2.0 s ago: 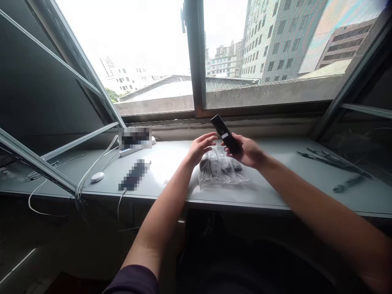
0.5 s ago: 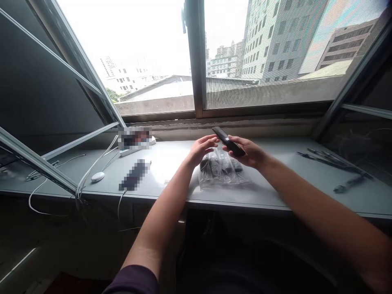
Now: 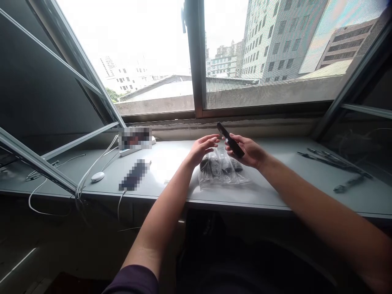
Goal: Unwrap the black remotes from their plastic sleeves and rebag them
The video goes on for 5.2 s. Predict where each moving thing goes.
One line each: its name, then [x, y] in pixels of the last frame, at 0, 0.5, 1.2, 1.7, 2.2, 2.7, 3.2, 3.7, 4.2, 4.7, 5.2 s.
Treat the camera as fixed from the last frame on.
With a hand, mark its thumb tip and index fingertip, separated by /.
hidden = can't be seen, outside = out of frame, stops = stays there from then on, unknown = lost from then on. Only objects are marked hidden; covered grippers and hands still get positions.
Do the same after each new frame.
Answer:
black remote control: [230, 140] [234, 139] hidden [243, 155] [248, 165] stops
clear plastic sleeve: [238, 169] [238, 169] [238, 169] [238, 169] [238, 169] [238, 169] [238, 169] [238, 169] [238, 169] [238, 166] [238, 159]
left hand: [216, 138]/[218, 136] [216, 138]/[218, 136] [212, 138]/[213, 139] [212, 139]/[213, 140] [210, 144]/[212, 146] [214, 150]/[214, 149] [215, 151]/[214, 150] [214, 150]/[214, 150] [214, 150]/[214, 151] [214, 150]/[214, 151] [215, 148]/[214, 147]
right hand: [230, 135]/[228, 136] [227, 140]/[226, 137] [225, 139]/[225, 140] [235, 155]/[240, 151] [238, 147]/[244, 150] [229, 152]/[236, 155] [228, 151]/[236, 156] [231, 151]/[233, 155] [230, 149]/[225, 148] [232, 146]/[227, 146] [240, 133]/[235, 132]

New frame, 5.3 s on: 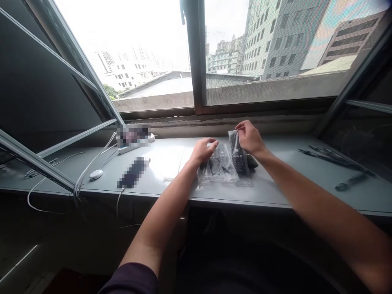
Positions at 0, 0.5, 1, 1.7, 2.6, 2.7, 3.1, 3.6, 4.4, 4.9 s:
black remote control: [239, 157] [235, 163] [228, 154] [222, 149] [225, 151] [225, 151] [229, 154] [231, 155] [242, 141] [234, 159]
clear plastic sleeve: [239, 156] [235, 164] [227, 151] [218, 147] [217, 144] [216, 144] [214, 142] [212, 141] [199, 135] [201, 139]
left hand: [218, 142]/[218, 142] [229, 146]/[224, 138] [213, 132]/[208, 134] [208, 130]/[208, 139] [209, 129]/[211, 139] [210, 130]/[212, 140] [212, 131]/[212, 144] [213, 132]/[211, 143] [190, 132]/[191, 135] [202, 133]/[206, 135]
right hand: [240, 130]/[236, 129] [225, 139]/[224, 134] [217, 145]/[218, 150] [215, 152]/[219, 155] [215, 152]/[218, 155] [215, 152]/[219, 156] [215, 152]/[217, 154] [215, 153]/[218, 155] [227, 136]/[229, 137] [222, 159]/[215, 164]

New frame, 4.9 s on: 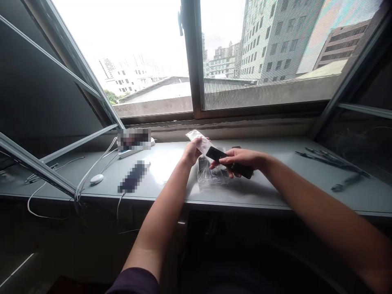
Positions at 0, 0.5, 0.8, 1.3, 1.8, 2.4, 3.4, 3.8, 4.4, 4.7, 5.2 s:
black remote control: [229, 163] [230, 164] [229, 160] [233, 149] [238, 144] [229, 154] [232, 151] [232, 153] [232, 149] [232, 145] [232, 143]
clear plastic sleeve: [200, 143] [203, 142] [205, 141] [199, 143] [201, 145] [207, 149] [175, 166] stops
right hand: [220, 162]/[213, 167] [222, 166]/[212, 167] [219, 159]/[213, 160] [223, 142]/[221, 147] [228, 136]/[228, 139] [218, 150]/[213, 153] [221, 147]/[217, 148] [222, 144]/[219, 148] [229, 140]/[221, 141] [228, 135]/[221, 139] [231, 138]/[223, 138]

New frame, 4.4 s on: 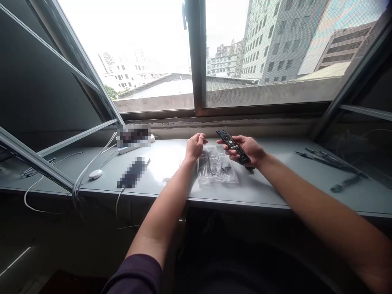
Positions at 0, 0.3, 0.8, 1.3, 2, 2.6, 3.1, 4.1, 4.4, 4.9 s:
black remote control: [233, 147] [233, 144] [234, 141] [223, 139] [225, 137] [231, 134] [230, 137] [230, 135] [237, 141] [237, 159]
left hand: [204, 134]/[207, 138] [206, 136]/[209, 138] [209, 137]/[212, 139] stops
right hand: [230, 138]/[222, 139] [230, 133]/[222, 137] [232, 136]/[224, 136] [223, 145]/[223, 139] [222, 143]/[222, 139] [234, 132]/[229, 135] [224, 140]/[229, 138] [232, 129]/[223, 137] [230, 138]/[233, 125] [228, 150]/[228, 146]

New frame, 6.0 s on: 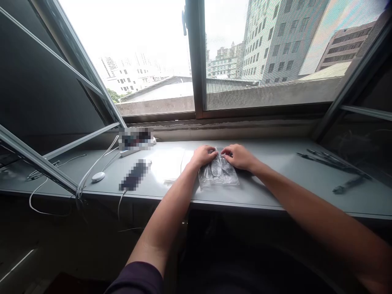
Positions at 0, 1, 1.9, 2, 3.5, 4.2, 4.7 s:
black remote control: [227, 167] [227, 167] [226, 160] [229, 159] [229, 159] [226, 157] [228, 160]
clear plastic sleeve: [227, 168] [227, 168] [227, 162] [230, 161] [229, 159] [222, 153] [216, 148]
left hand: [217, 153]/[217, 152] [215, 154]/[218, 150] [215, 153]/[216, 150] [215, 152]/[216, 151] [212, 133]/[212, 145] [213, 134]/[214, 142] [213, 135]/[213, 146]
right hand: [224, 156]/[221, 156] [217, 158]/[217, 150] [219, 150]/[221, 142] [221, 148]/[224, 138] [216, 155]/[217, 157] stops

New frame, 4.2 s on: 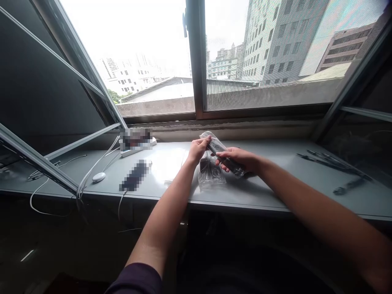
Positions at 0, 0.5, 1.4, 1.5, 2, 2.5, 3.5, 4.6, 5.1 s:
black remote control: [225, 158] [228, 160] [232, 161] [234, 162] [236, 149] [236, 167] [237, 152] [233, 157] [236, 155]
clear plastic sleeve: [222, 154] [217, 148] [213, 141] [206, 140] [202, 139] [206, 156] [199, 150] [210, 152] [175, 170]
left hand: [213, 135]/[214, 143] [214, 136]/[213, 146] [214, 137]/[213, 145] [205, 134]/[205, 141] [198, 136]/[200, 137] [192, 137]/[197, 136] [197, 138]/[195, 133] [209, 141]/[205, 135] [173, 155]/[169, 146]
right hand: [215, 155]/[218, 158] [215, 155]/[217, 157] [217, 152]/[217, 154] [217, 152]/[217, 155] [223, 141]/[220, 141] [224, 171]/[215, 170] [223, 146]/[221, 149] [219, 151]/[214, 151] [222, 148]/[218, 148]

